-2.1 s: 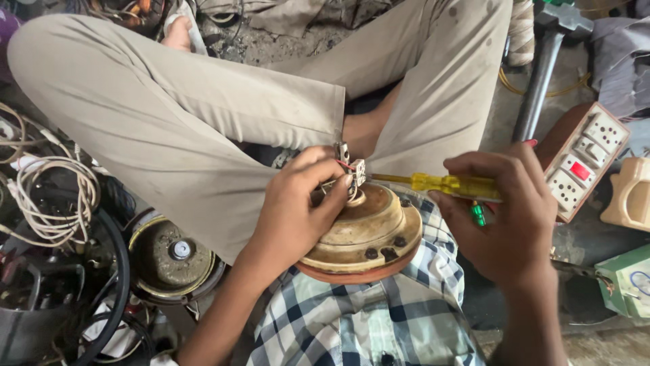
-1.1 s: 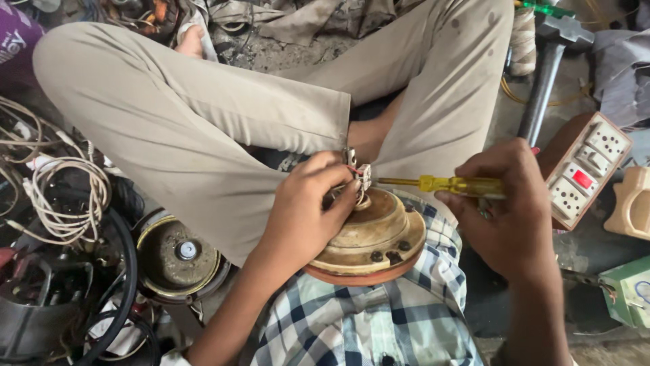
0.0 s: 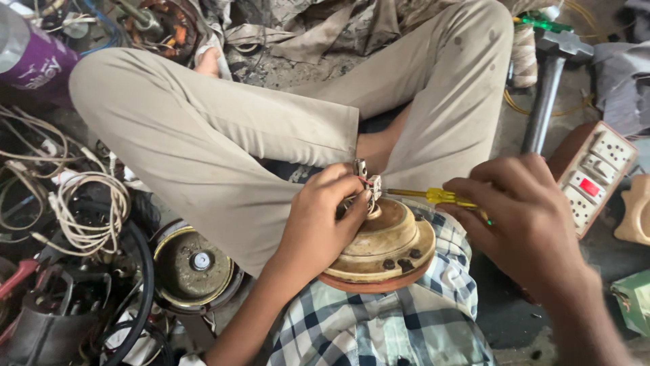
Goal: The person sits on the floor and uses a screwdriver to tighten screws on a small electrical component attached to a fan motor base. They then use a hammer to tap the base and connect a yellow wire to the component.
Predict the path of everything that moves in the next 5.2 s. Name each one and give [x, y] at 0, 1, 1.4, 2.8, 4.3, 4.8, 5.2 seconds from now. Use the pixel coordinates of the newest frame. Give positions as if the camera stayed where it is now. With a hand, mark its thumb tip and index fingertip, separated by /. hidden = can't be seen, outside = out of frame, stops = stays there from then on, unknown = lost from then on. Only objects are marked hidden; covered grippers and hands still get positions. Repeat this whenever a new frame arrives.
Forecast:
round cream and orange fan motor: [376, 240] [371, 237] [367, 237] [378, 238] [371, 169] stops
yellow tester screwdriver: [447, 197] [488, 188] [489, 209] [484, 191] hidden [516, 175] hidden
left hand: [367, 196]/[362, 192] [363, 208]/[351, 181] [343, 178]/[342, 172] [377, 219]/[369, 207] [370, 131]/[369, 112] [369, 135]/[362, 105] [389, 129]/[352, 135]
right hand: [448, 211]/[453, 181] [485, 182]/[486, 175] [490, 204]/[504, 199] [500, 175]/[512, 169] [470, 206]/[478, 194] [530, 185]/[532, 163] [494, 200]/[499, 181]

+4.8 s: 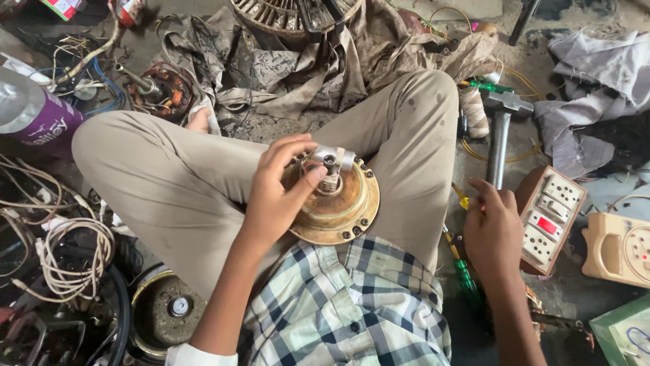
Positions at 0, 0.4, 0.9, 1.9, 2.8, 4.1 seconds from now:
round cream and orange fan motor: [333, 197] [330, 198] [332, 198] [342, 200] [317, 210] [210, 270]
left hand: [322, 170]/[314, 146] [336, 163]/[308, 170] [343, 162]/[314, 169] [335, 179]/[321, 139] [318, 179]/[311, 178] [154, 291]/[164, 267]
right hand: [472, 202]/[471, 183] [450, 219]/[451, 202] [445, 220]/[446, 207] [498, 197]/[510, 189] [375, 148]/[379, 134] [240, 196]/[242, 154]

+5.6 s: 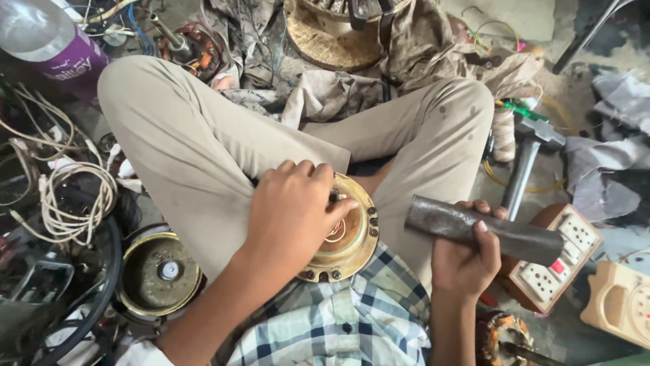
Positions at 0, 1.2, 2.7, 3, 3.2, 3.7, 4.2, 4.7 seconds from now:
dark metal pipe: [483, 231] [531, 234] [508, 196] stops
green screwdriver with yellow shaft: [462, 279] [462, 279] [462, 279] [462, 279] [462, 279] [448, 281] [439, 282] [466, 282]
green screwdriver with bare steel shaft: hidden hidden hidden [445, 254] [450, 238] stops
left hand: [354, 206]/[323, 188] [345, 239]/[341, 190] [340, 232]/[336, 172] [320, 190]/[338, 181] [315, 186]/[334, 180] [307, 182]/[319, 174] [300, 186]/[309, 174] [311, 189]/[315, 173]
right hand: [477, 230]/[498, 215] [519, 225]/[544, 217] [435, 236]/[445, 232] [444, 248]/[447, 243] [474, 243]/[482, 235] [449, 296]/[450, 269] [429, 300]/[448, 290] [477, 310]/[465, 294]

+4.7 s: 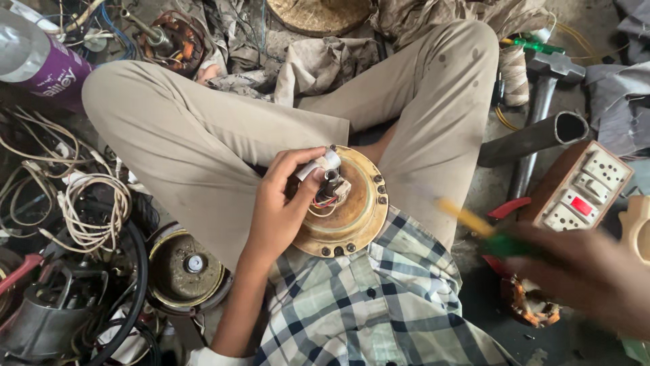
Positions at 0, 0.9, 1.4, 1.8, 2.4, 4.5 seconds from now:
round cream and orange fan motor: [337, 201] [338, 205] [333, 202] [330, 204] [330, 210] [321, 218]
green screwdriver with yellow shaft: [498, 242] [382, 250] [365, 249] [342, 253] [358, 245] [358, 245]
yellow wire with plug: [511, 124] [511, 124] [511, 124] [511, 124] [511, 124] outside
left hand: [320, 170]/[322, 152] [316, 171]/[323, 153] [308, 166]/[321, 150] [305, 163]/[322, 154] [294, 170]/[313, 177] outside
right hand: [513, 267]/[499, 252] [392, 246]/[370, 265] [367, 242]/[341, 258] [356, 256]/[364, 260] [624, 93]/[617, 95] outside

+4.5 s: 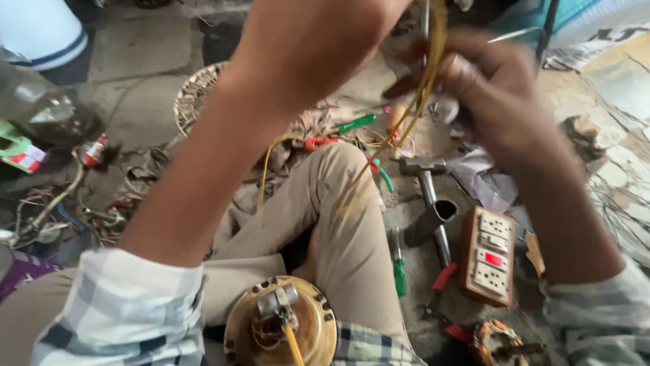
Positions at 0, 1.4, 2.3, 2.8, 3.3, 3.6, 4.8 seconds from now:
yellow wire with plug: [421, 91] [282, 12] [249, 162] [252, 206] [259, 193] [214, 194] [299, 238]
left hand: [377, 12]/[368, 20] [233, 9]/[229, 0] [32, 73]/[36, 78] [225, 216]/[241, 182] [219, 221]/[217, 196] [129, 178]/[180, 169] [160, 134]/[203, 136]
right hand: [442, 74]/[410, 55] [568, 165]/[570, 175] [471, 65]/[496, 53] [265, 227]/[264, 211] [284, 202]/[287, 201] [248, 210]/[251, 203] [373, 284]/[366, 273]

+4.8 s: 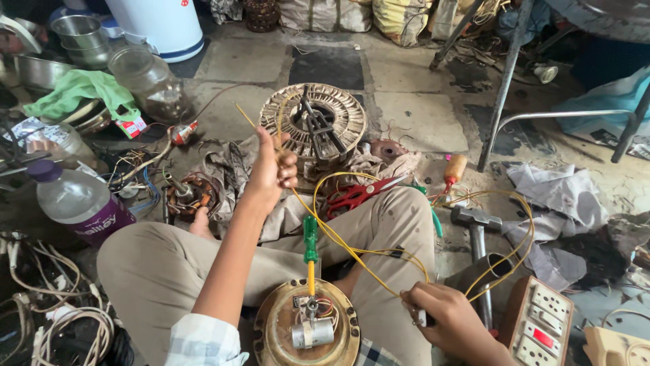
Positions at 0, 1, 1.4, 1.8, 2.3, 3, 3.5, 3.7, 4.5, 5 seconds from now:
yellow wire with plug: [350, 249] [455, 135] [428, 243] [424, 221] [424, 223] [389, 209] [413, 264] [424, 256] [438, 275] [434, 281]
left hand: [259, 130]/[288, 140] outside/[356, 17] [383, 173]/[382, 172] [389, 205]/[385, 204] [399, 216]/[395, 217] [371, 201]/[374, 201] [384, 200]/[381, 206] [394, 208]/[390, 213] [412, 229]/[408, 231] [393, 212]/[389, 213]
right hand: [413, 315]/[409, 302] [575, 195]/[570, 193] [507, 208]/[506, 194] [453, 185]/[459, 162] [462, 193]/[465, 184] [381, 235]/[385, 223] [428, 213]/[439, 191] [437, 192]/[437, 177] [463, 207]/[456, 197] [576, 290]/[580, 283]

